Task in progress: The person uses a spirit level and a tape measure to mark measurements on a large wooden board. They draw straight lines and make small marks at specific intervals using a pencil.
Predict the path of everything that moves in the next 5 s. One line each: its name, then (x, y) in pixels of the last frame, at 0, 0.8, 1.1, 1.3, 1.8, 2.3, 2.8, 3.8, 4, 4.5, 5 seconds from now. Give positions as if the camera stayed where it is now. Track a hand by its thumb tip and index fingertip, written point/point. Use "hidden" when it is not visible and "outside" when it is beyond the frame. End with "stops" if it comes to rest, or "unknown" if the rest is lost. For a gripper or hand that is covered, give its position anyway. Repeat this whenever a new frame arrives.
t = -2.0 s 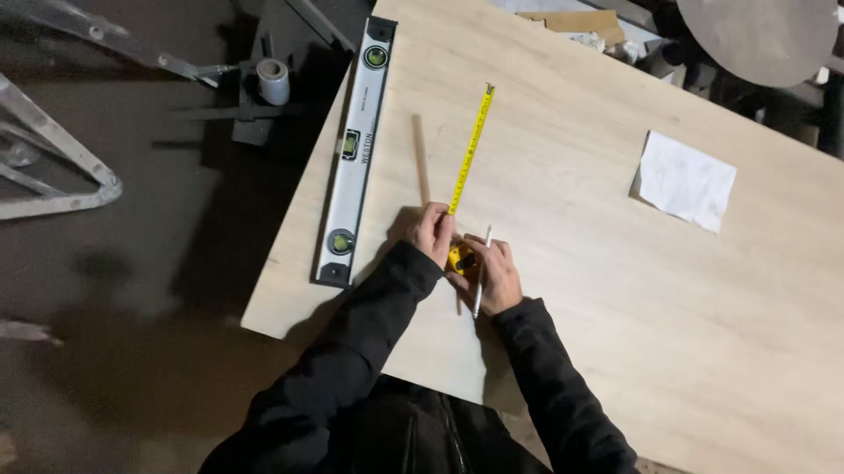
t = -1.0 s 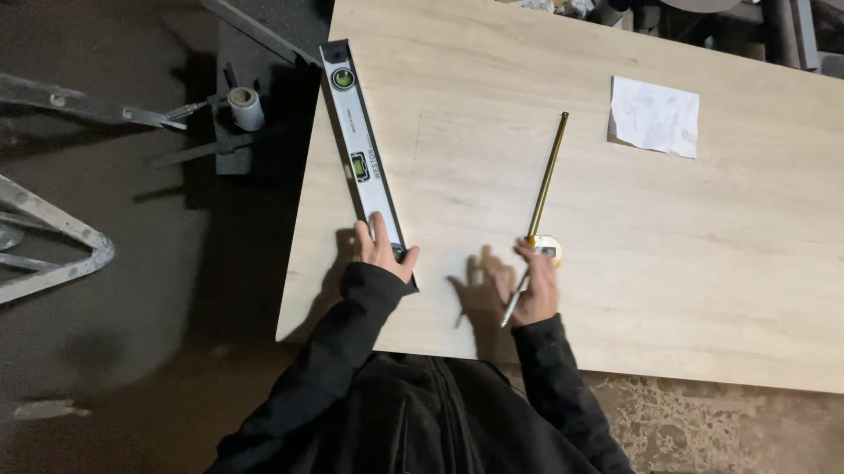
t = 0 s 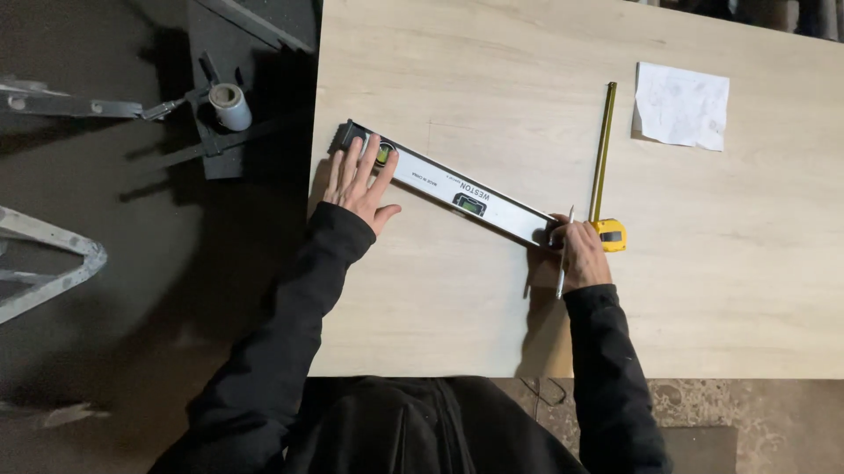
silver spirit level: (470, 199) (456, 144) (459, 150) (457, 138) (449, 114) (453, 135) (453, 135) (460, 143) (464, 144) (465, 140) (467, 138)
white pencil: (564, 254) (549, 169) (552, 174) (555, 172) (556, 172) (556, 193) (555, 193) (564, 189) (565, 187) (547, 183) (548, 179)
left hand: (393, 207)/(393, 154) (387, 152)/(374, 109) (394, 161)/(375, 115) (392, 153)/(374, 106) (373, 126)/(356, 88) (365, 142)/(349, 121) (366, 142)/(344, 115) (334, 149)/(321, 115) (330, 149)/(319, 115) (353, 147)/(357, 107) (373, 145)/(364, 111)
right hand: (550, 257)/(557, 234) (541, 164)/(544, 150) (547, 170)/(550, 154) (550, 165)/(554, 147) (552, 164)/(557, 141) (552, 184)/(559, 166) (555, 184)/(558, 167) (549, 183)/(570, 165) (550, 182)/(572, 164) (535, 169)/(545, 156) (548, 175)/(547, 164)

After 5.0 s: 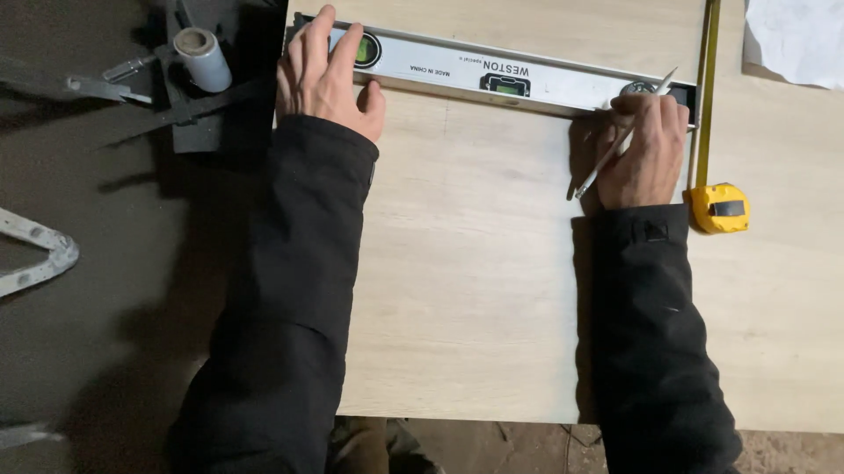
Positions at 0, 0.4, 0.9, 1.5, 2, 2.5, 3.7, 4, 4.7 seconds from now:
silver spirit level: (504, 78) (506, 79) (508, 85) (510, 86) (519, 99) (486, 8) outside outside outside
yellow tape measure: (721, 208) (721, 208) (721, 208) (721, 208) (721, 208) (721, 208) (619, 164) (626, 163) (627, 167)
white pencil: (625, 134) (629, 134) (632, 134) (633, 133) (637, 136) (664, 133) (634, 178) (642, 177) (641, 181)
left hand: (368, 85)/(356, 27) (366, 90)/(357, 37) (354, 98)/(360, 43) (352, 101)/(361, 45) (355, 101)/(375, 62) (382, 82)/(347, 22) (378, 71)/(327, 44) (377, 74)/(331, 29) (378, 77)/(328, 29)
right hand: (624, 129)/(626, 111) (623, 131)/(624, 115) (627, 134)/(630, 118) (631, 139)/(632, 117) (623, 131)/(635, 125) (659, 137)/(663, 116) (587, 163)/(633, 144) (595, 162)/(640, 142) (594, 172)/(633, 135)

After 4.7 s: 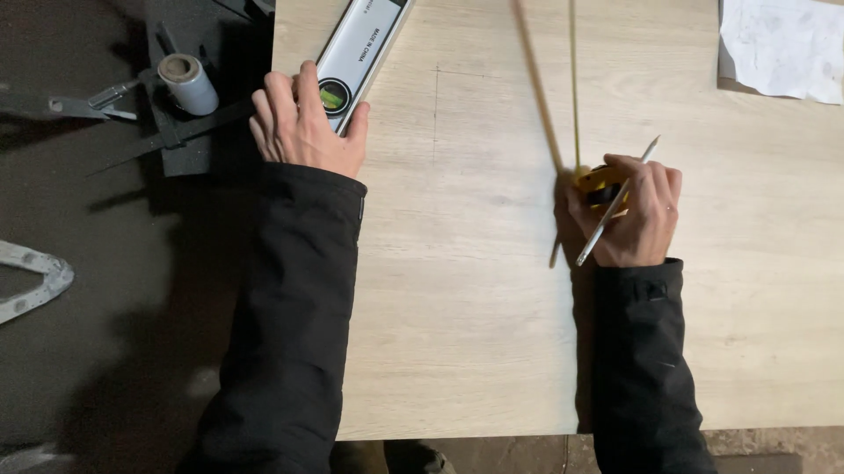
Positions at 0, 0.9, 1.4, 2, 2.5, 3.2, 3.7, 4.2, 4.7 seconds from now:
silver spirit level: (382, 8) (375, 7) outside stops
yellow tape measure: (604, 191) (561, 208) (504, 230) (417, 211) (405, 210) (399, 202) (401, 197) (405, 188) (406, 183)
white pencil: (618, 201) (581, 225) (522, 247) (531, 96) (529, 61) (541, 44) (536, 49) stops
left hand: (361, 109)/(309, 69) (352, 105)/(335, 71) (475, 176)/(465, 141) (419, 137)/(429, 120) (411, 156)/(422, 128) (416, 145)/(424, 122) stops
right hand: (574, 193)/(609, 159) (545, 220)/(558, 186) (488, 242)/(507, 198) (515, 83)/(513, 61) (497, 58)/(503, 42) (508, 44)/(519, 28) (505, 47)/(507, 30) (502, 57)/(505, 39) (501, 57)/(505, 40)

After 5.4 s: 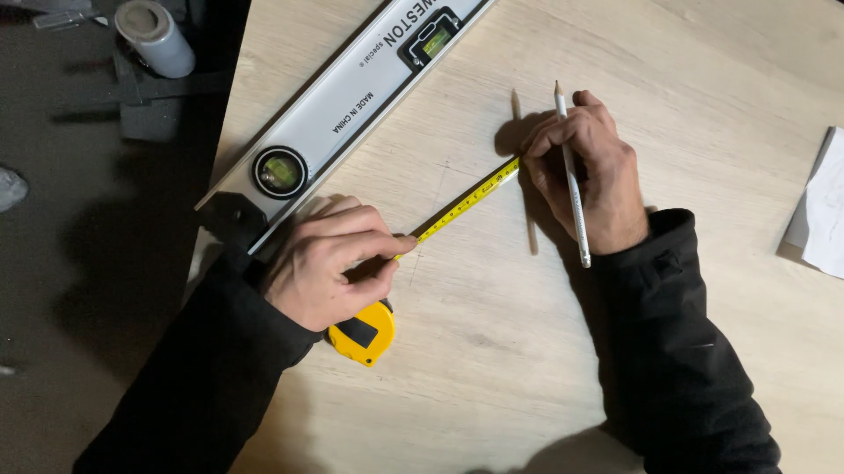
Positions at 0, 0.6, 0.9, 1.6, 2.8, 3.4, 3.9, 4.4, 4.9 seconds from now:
left hand: (392, 264)/(408, 246) (399, 273)/(407, 258) (401, 273)/(409, 258) (400, 274)/(421, 248) (400, 271)/(424, 238) (395, 272)/(414, 251) stops

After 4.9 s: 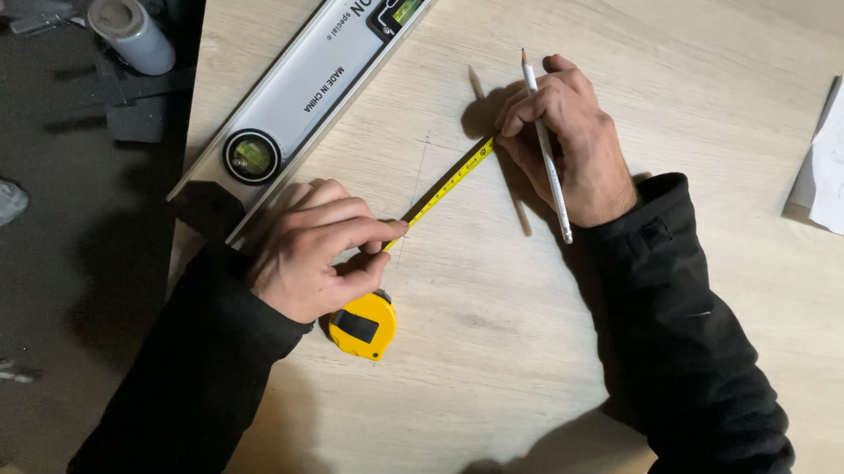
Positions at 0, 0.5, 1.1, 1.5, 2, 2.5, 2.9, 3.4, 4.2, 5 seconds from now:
right hand: (501, 134)/(515, 130) (504, 133)/(521, 126) (505, 134)/(519, 124) (506, 137)/(521, 125) (508, 142)/(516, 130) (515, 146)/(520, 133) (511, 131)/(519, 123) (505, 131)/(517, 121) stops

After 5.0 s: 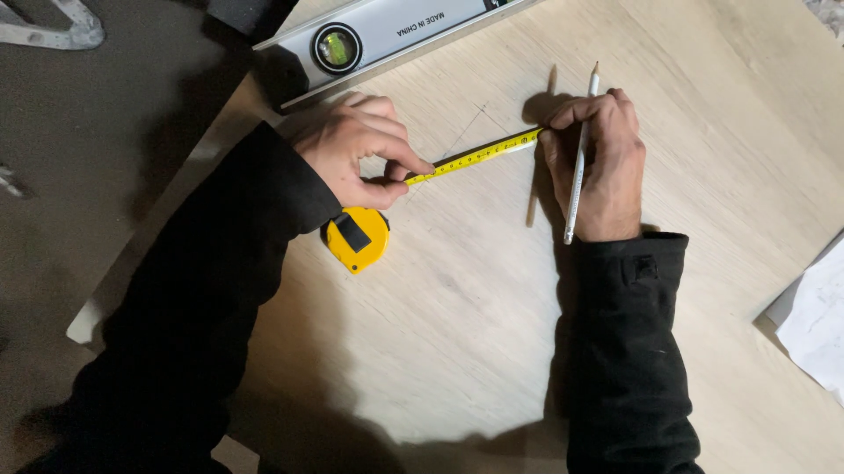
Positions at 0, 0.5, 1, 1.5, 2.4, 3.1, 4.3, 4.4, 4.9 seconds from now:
yellow tape measure: (357, 237) (357, 238) (358, 237) (358, 237) (359, 234) (358, 232) (492, 306) (487, 302) (490, 294)
white pencil: (582, 154) (581, 153) (582, 154) (582, 152) (583, 151) (582, 147) (506, 320) (501, 319) (506, 308)
left hand: (401, 188)/(421, 178) (400, 189)/(422, 177) (401, 187)/(422, 177) (400, 186)/(424, 176) (400, 185)/(423, 175) (401, 183)/(424, 173) (493, 162)/(470, 59) (490, 168)/(473, 58) (483, 165)/(479, 53)
right hand: (546, 136)/(567, 127) (548, 135)/(567, 125) (549, 135)/(568, 122) (550, 135)/(568, 129) (552, 134)/(568, 120) (548, 134)/(567, 118) (482, 309)/(486, 289) (479, 307)/(483, 287) (476, 301)/(483, 271)

